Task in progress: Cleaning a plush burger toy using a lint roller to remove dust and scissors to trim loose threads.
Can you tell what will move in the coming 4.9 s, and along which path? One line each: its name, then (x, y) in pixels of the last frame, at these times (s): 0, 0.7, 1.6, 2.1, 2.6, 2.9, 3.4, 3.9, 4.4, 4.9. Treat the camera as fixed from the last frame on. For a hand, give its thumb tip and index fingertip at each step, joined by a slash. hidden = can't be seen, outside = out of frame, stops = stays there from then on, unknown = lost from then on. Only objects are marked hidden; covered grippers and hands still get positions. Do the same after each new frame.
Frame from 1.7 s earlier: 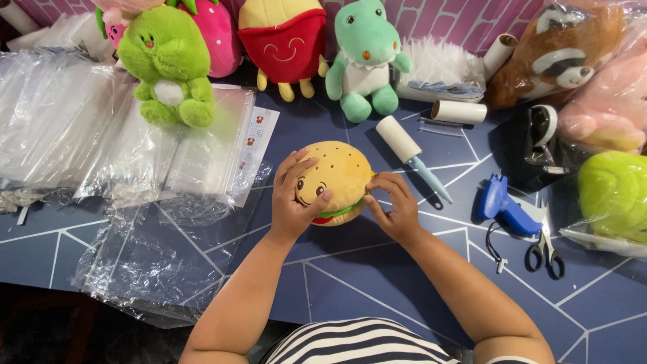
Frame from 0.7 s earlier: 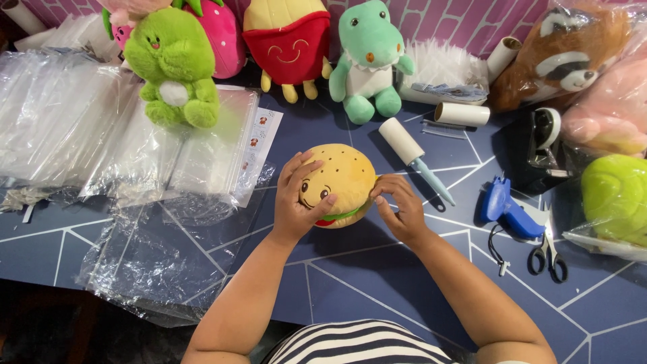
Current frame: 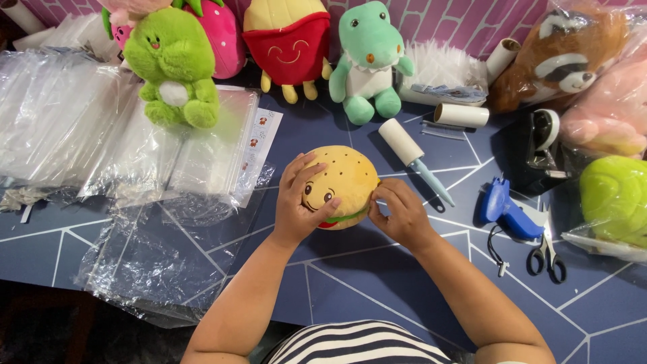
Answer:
left hand: (343, 199)/(324, 166) (340, 198)/(322, 166) (358, 208)/(355, 197) (356, 203)/(352, 194) (357, 203)/(352, 194) (359, 204)/(356, 194) (358, 204)/(355, 193) (361, 205)/(356, 193) (357, 205)/(354, 194) (355, 204)/(353, 195)

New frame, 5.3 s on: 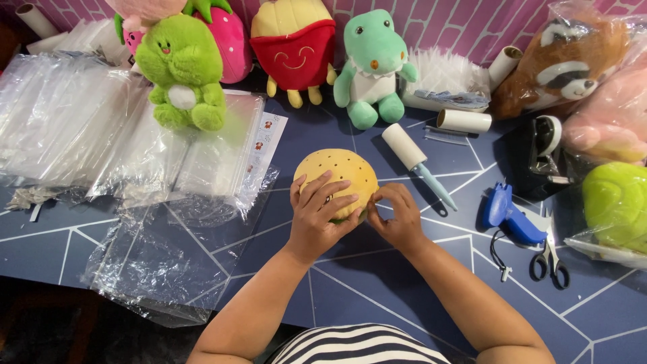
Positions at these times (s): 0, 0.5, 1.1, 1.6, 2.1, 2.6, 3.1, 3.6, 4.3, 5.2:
plush burger toy: (337, 186) (334, 186) (331, 185) (333, 187) (336, 184) (333, 176) (334, 174) stops
left hand: (358, 207)/(357, 198) (358, 206)/(354, 195) (353, 204)/(349, 193) (355, 209)/(354, 199) (352, 205)/(351, 198) (345, 190)/(351, 184) (355, 194)/(354, 184) (360, 191)/(355, 186) (361, 189)/(357, 187) (366, 192)/(358, 189)
right hand: (370, 199)/(374, 198) (362, 207)/(362, 204) (360, 206)/(359, 201) (363, 202)/(361, 202) (361, 204)/(358, 205) (353, 189)/(354, 182) (359, 186)/(355, 184) (358, 188)/(359, 182) (363, 194)/(363, 185) (367, 192)/(365, 188)

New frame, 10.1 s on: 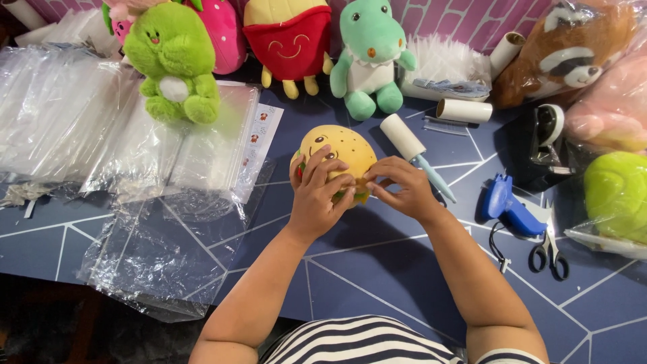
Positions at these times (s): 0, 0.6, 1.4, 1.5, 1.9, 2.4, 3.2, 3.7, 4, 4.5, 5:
right hand: (366, 183)/(365, 179) (360, 186)/(359, 181) (360, 185)/(359, 182) (361, 187)/(360, 182) (360, 185)/(356, 181) (358, 188)/(355, 182) (347, 191)/(348, 188) (355, 185)/(353, 184) (353, 190)/(353, 191) (359, 184)/(356, 187) (360, 182)/(356, 184)

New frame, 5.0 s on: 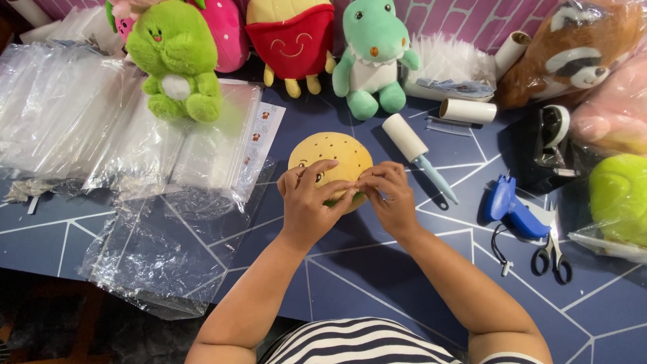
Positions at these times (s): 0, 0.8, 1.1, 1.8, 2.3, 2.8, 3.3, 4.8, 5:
right hand: (361, 182)/(356, 185) (355, 186)/(353, 186) (357, 184)/(354, 185) (361, 180)/(358, 183) (360, 182)/(358, 183) (354, 182)/(355, 182) (355, 184)/(358, 182) (348, 185)/(353, 184) (348, 186)/(352, 184)

